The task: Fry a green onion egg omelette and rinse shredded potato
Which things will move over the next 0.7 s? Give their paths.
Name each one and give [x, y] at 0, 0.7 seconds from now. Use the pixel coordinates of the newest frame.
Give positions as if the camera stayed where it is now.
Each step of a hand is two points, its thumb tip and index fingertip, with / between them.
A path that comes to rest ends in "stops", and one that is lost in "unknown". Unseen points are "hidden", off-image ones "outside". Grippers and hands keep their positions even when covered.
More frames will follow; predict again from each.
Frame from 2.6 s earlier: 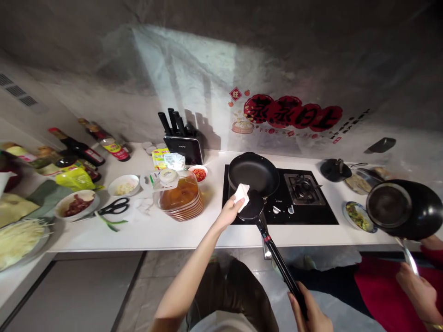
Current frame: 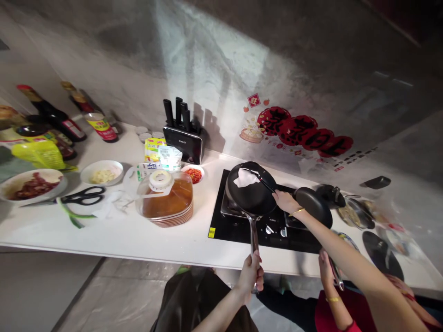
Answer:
white paper towel: [246, 178] [244, 201]
black spatula: [267, 184] [274, 223]
left hand: [257, 248]/[259, 261] [243, 223]/[243, 215]
right hand: [273, 194]/[274, 196] [296, 232]/[289, 237]

